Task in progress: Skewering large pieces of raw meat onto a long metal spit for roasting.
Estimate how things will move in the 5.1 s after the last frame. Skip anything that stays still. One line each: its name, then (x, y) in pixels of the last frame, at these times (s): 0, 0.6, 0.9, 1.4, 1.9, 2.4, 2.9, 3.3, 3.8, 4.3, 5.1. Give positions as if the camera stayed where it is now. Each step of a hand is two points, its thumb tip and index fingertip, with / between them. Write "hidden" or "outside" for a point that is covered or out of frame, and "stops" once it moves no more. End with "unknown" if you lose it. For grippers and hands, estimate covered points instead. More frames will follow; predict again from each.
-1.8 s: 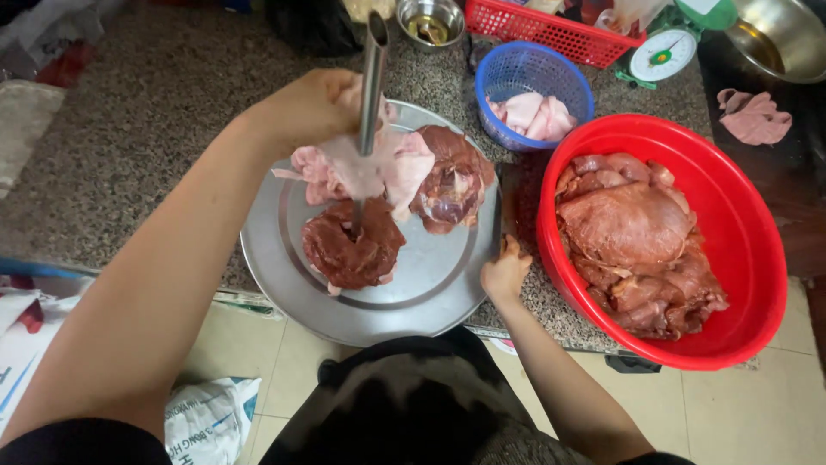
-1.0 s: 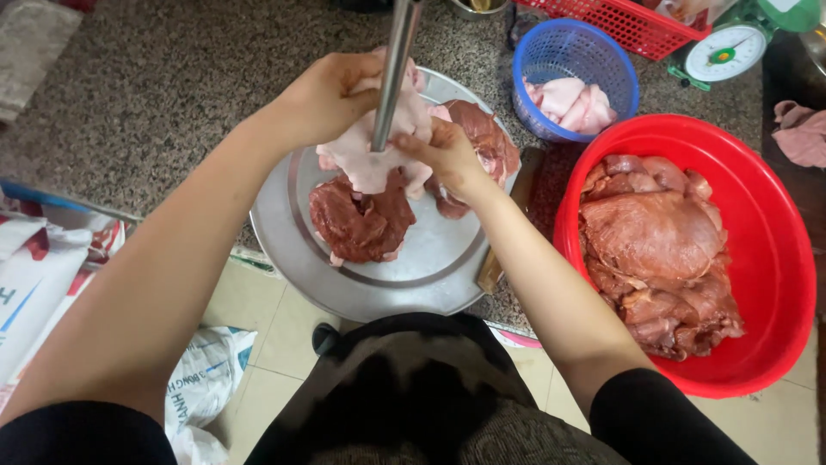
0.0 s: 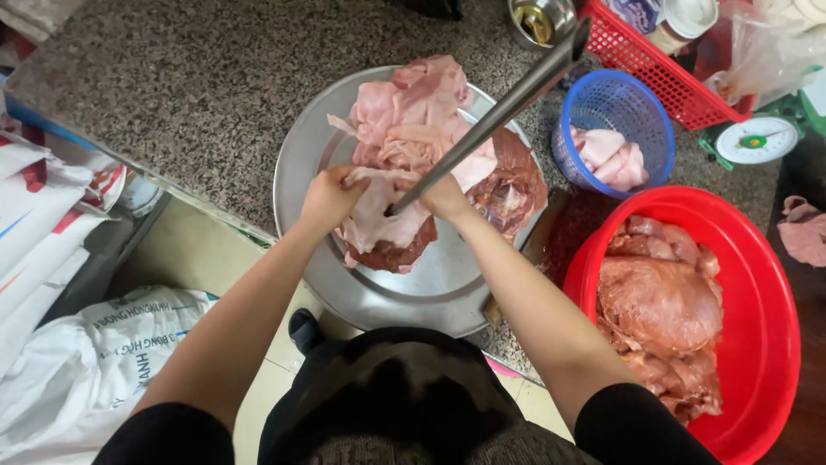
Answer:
pale sheet of pork fat: (382, 211) (384, 205) (386, 207) (389, 230) (391, 231) (393, 231) (393, 231) (396, 226) (414, 230) stops
large red meat slice: (507, 178) (507, 178) (507, 178) (507, 178) (507, 178) (507, 178) (507, 178) (507, 178) (507, 178) (517, 195) (520, 180)
left hand: (367, 185)/(359, 177) (388, 250)/(381, 227) (377, 237)/(375, 230) (375, 275)/(371, 269) (367, 246)/(351, 245) (347, 243)/(341, 252) (330, 252)/(328, 248) (381, 259)/(388, 230) (356, 270)/(355, 245) (363, 278)/(367, 256) (360, 288)/(359, 267)
right hand: (403, 181)/(408, 176) (403, 255)/(412, 229) (415, 240)/(414, 226) (435, 283)/(424, 269) (417, 238)/(428, 240) (443, 213)/(449, 212) (444, 221)/(448, 220) (433, 224)/(429, 204) (514, 206)/(539, 206) (523, 196)/(531, 189) (500, 179)/(529, 178)

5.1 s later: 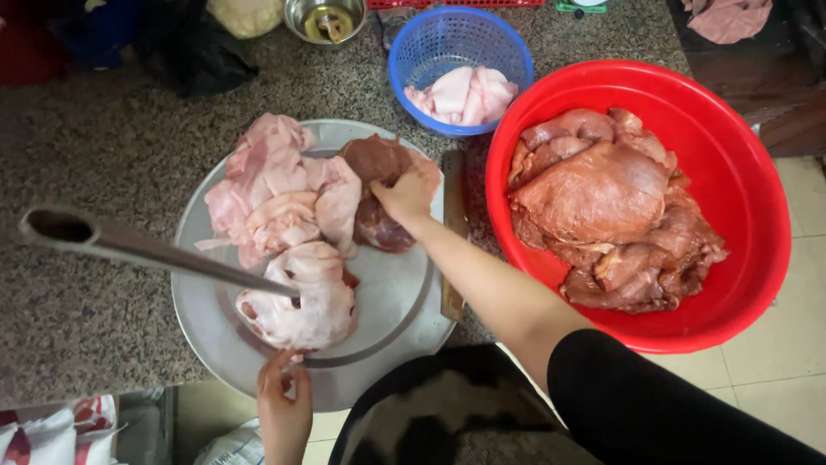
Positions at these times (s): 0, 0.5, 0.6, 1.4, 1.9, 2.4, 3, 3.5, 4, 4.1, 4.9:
small red meat slice: hidden hidden hidden hidden hidden hidden (396, 170) (415, 138) (383, 194) (367, 246) (78, 198)
large red meat slice: (387, 174) (380, 181) (378, 184) (378, 185) (386, 176) (375, 193) (376, 207) stops
left hand: (303, 371)/(292, 351) (313, 362)/(304, 339) (312, 363)/(304, 341) (316, 368)/(303, 348) (320, 367)/(310, 344) (330, 356)/(320, 334) (326, 375)/(313, 353) (330, 367)/(316, 344) (342, 325)/(301, 284) (340, 321)/(275, 263) outside
right hand: (373, 184)/(401, 163) (351, 199)/(365, 164) (371, 181)/(376, 166) (399, 177)/(396, 169) (391, 154)/(396, 146) (361, 238)/(354, 226) (399, 174)/(407, 166) (409, 110)/(410, 107) (387, 153)/(376, 134) (363, 224)/(352, 208) (138, 17)/(114, 19)

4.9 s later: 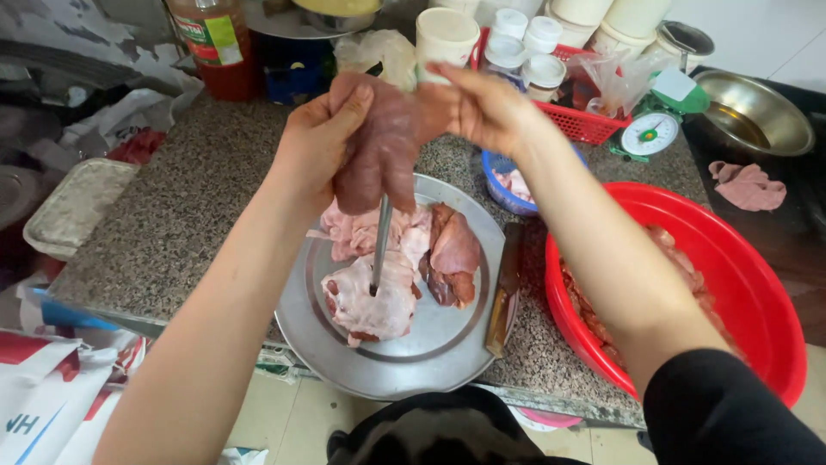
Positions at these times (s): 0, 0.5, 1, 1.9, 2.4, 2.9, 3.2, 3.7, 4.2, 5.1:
large wooden-handled knife: (506, 287) (507, 274) (499, 216) (396, 163) (499, 258) (488, 265) (485, 257) stops
small red meat slice: (381, 139) (381, 159) (362, 165) (330, 169) (356, 158) (364, 215) (376, 219) (376, 284) (380, 299) (375, 291)
left hand: (363, 89)/(376, 99) (348, 103)/(371, 113) (376, 150)/(377, 137) (359, 160)/(354, 138) (380, 101)/(388, 109) (383, 197)/(392, 197) (404, 200)/(403, 203) (365, 262)/(368, 258) (381, 255)/(379, 251) (357, 286)/(345, 284)
right hand: (451, 67)/(427, 67) (475, 310)/(504, 284) (497, 309)/(508, 273) (441, 267)/(444, 214) (498, 299)/(506, 271) (478, 314)/(493, 286) (423, 249)/(399, 238) (412, 272)/(409, 271) (409, 315)/(413, 317) (380, 264)/(380, 257)

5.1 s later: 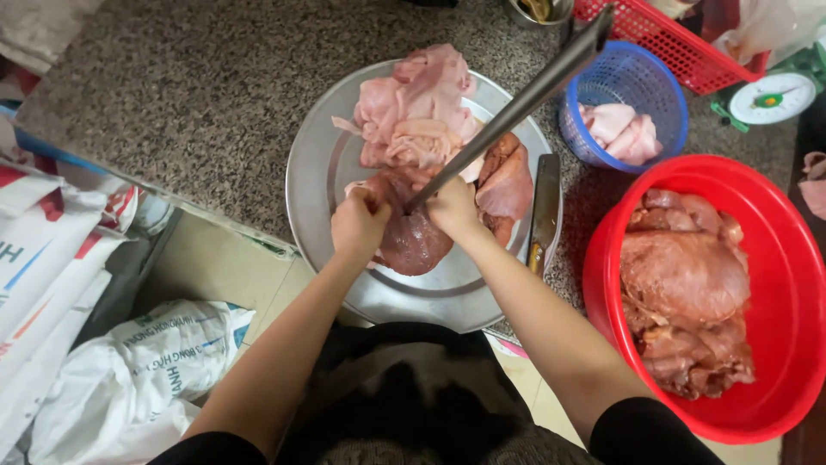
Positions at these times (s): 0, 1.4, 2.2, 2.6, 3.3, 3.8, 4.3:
large red meat slice: (506, 183) (512, 188) (507, 168) (530, 159) (637, 170) (541, 215) (506, 59)
left hand: (384, 206)/(371, 199) (417, 215)/(417, 204) (409, 222)/(404, 210) (374, 248)/(367, 225) (455, 255)/(450, 218) (449, 244)/(442, 238) (413, 65)/(454, 30)
right hand: (417, 190)/(419, 181) (501, 224)/(500, 220) (470, 185)/(520, 162) (547, 150)/(546, 154) (699, 124)/(684, 117) (612, 188)/(588, 179) outside

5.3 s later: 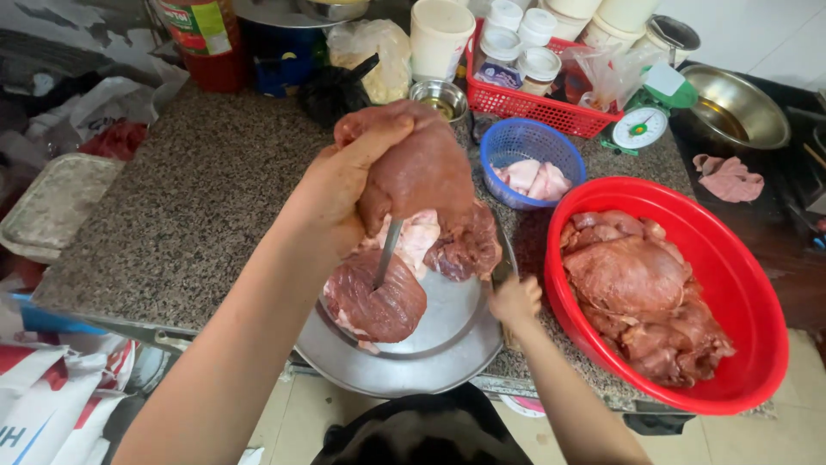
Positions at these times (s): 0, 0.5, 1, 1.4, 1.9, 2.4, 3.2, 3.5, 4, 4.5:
large wooden-handled knife: (505, 271) (510, 274) (485, 220) (460, 208) (431, 184) (539, 231) (520, 238) stops
large red meat slice: (413, 161) (414, 162) (400, 163) (404, 162) (403, 168) (406, 153) (411, 213) (406, 236) (388, 266) (392, 277)
left hand: (403, 130)/(414, 126) (399, 134)/(406, 130) (413, 150)/(408, 142) (419, 166)/(411, 153) (406, 175)/(400, 156) (393, 111)/(406, 103) (408, 187)/(417, 185) (394, 237)/(394, 224) (372, 280)/(360, 267) (350, 316)/(347, 315)
right hand: (489, 281)/(510, 272) (507, 314)/(520, 302) (530, 334)/(545, 297) (512, 323)/(526, 283) (485, 288)/(497, 248) (523, 297)/(532, 282) (456, 238)/(432, 241) (431, 213)/(419, 215) (405, 236)/(404, 237) (434, 264)/(436, 249)

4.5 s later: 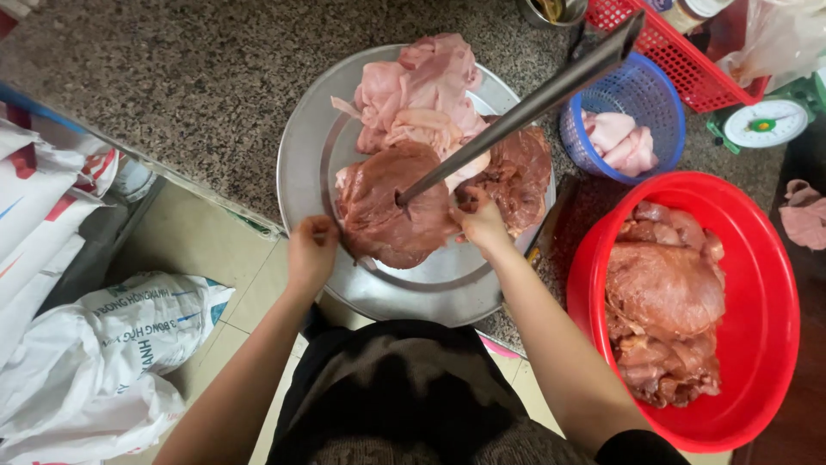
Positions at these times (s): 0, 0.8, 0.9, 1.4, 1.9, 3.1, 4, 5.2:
large red meat slice: (398, 204) (394, 204) (395, 205) (394, 210) (390, 208) (391, 206) (406, 228) (394, 202)
thin pink piece of pork fat: (421, 129) (421, 129) (421, 129) (421, 129) (421, 129) (421, 129) (421, 129) (442, 96)
left hand: (338, 229)/(336, 226) (388, 246)/(385, 228) (398, 245)/(390, 224) (371, 247)/(354, 230) (371, 244)/(369, 259) (367, 222)/(361, 219) (442, 229)/(439, 217) (408, 283)/(387, 260)
right hand: (448, 208)/(457, 191) (435, 224)/(443, 226) (445, 217)/(453, 220) (446, 235)/(461, 227) (410, 244)/(421, 213) (424, 242)/(429, 220) (538, 276)/(541, 262) (478, 71)/(471, 68)

